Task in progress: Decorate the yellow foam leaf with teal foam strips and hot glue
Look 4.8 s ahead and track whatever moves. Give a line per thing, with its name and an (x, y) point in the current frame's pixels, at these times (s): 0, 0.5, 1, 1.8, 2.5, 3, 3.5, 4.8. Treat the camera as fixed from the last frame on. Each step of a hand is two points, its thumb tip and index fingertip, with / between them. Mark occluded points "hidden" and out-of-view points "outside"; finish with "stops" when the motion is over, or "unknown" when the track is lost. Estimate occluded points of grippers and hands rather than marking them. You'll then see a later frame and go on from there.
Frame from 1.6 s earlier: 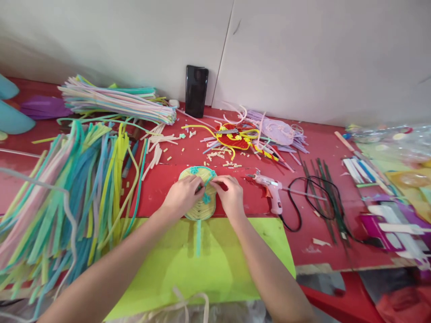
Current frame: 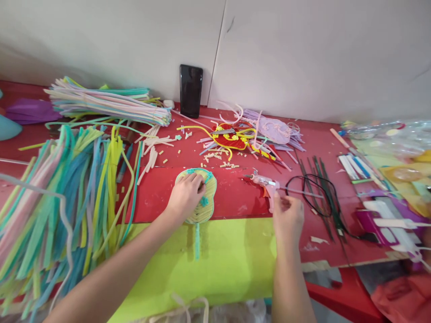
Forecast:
short teal strip: (207, 179) (206, 178) (205, 179) (194, 191) (195, 190) (200, 188) (204, 183) (206, 178)
left hand: (202, 185)/(202, 187) (202, 184)/(201, 188) (202, 187)/(202, 185) (186, 188)/(187, 186) (188, 185)/(190, 186) (200, 192)/(203, 186) (200, 189)/(203, 184) (199, 188)/(205, 183)
right hand: (277, 194)/(283, 197) (270, 196)/(275, 199) (240, 194)/(235, 189) (208, 190)/(200, 180) (208, 190)/(201, 180) (208, 190)/(201, 179) (210, 190)/(203, 179) (270, 196)/(274, 202)

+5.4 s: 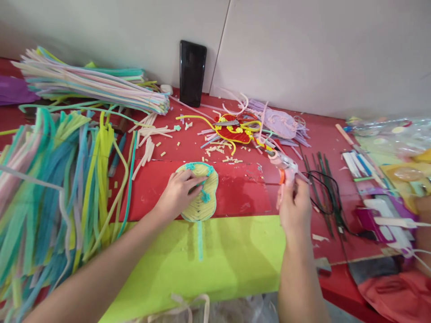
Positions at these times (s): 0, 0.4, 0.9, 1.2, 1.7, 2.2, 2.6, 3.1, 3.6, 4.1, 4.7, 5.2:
pink hot glue gun: (287, 167) (251, 156) (244, 164) (242, 164) (242, 165) (242, 165) (243, 167) (249, 164) (276, 169) (276, 171) stops
right hand: (288, 182)/(284, 180) (243, 171)/(254, 163) (245, 175)/(252, 161) (245, 177)/(250, 162) (246, 178)/(250, 163) (245, 178)/(250, 165) (244, 180)/(250, 167) (246, 178)/(251, 173) (273, 180)/(276, 181) unknown

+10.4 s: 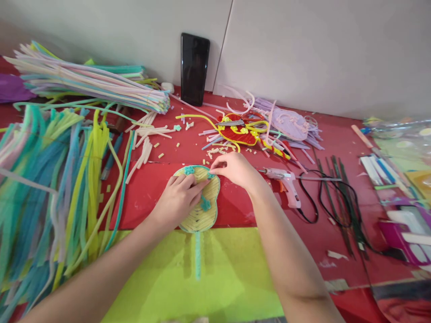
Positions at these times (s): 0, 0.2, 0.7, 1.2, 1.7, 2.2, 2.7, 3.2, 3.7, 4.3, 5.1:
right hand: (211, 172)/(210, 172) (212, 171)/(211, 172) (212, 171)/(211, 171) (212, 171)/(211, 172) (214, 130)/(216, 129) (188, 99)/(202, 94) (187, 99)/(199, 98) (203, 74)/(202, 82) unknown

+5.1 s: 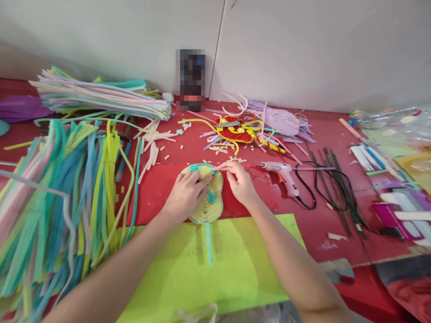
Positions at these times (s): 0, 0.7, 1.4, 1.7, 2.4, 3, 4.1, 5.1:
left hand: (207, 185)/(212, 178) (207, 185)/(212, 177) (208, 186)/(212, 177) (206, 184)/(213, 178) (208, 183)/(212, 178) (205, 182)/(205, 185) stops
right hand: (229, 173)/(220, 169) (230, 172)/(220, 165) (229, 172)/(219, 166) (229, 171)/(219, 167) (229, 172)/(219, 167) (229, 172)/(219, 167) (217, 175)/(215, 169) (222, 173)/(216, 171)

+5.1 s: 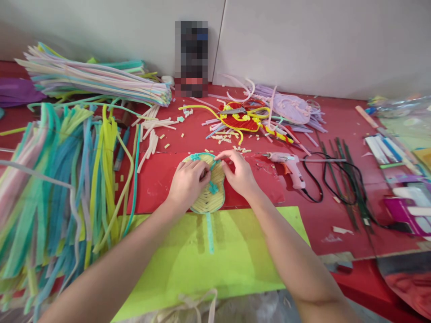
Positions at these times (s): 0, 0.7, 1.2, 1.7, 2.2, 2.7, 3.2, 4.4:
left hand: (208, 172)/(207, 174) (209, 171)/(214, 168) stops
right hand: (225, 163)/(218, 160) (228, 163)/(218, 159) (234, 164)/(219, 159) stops

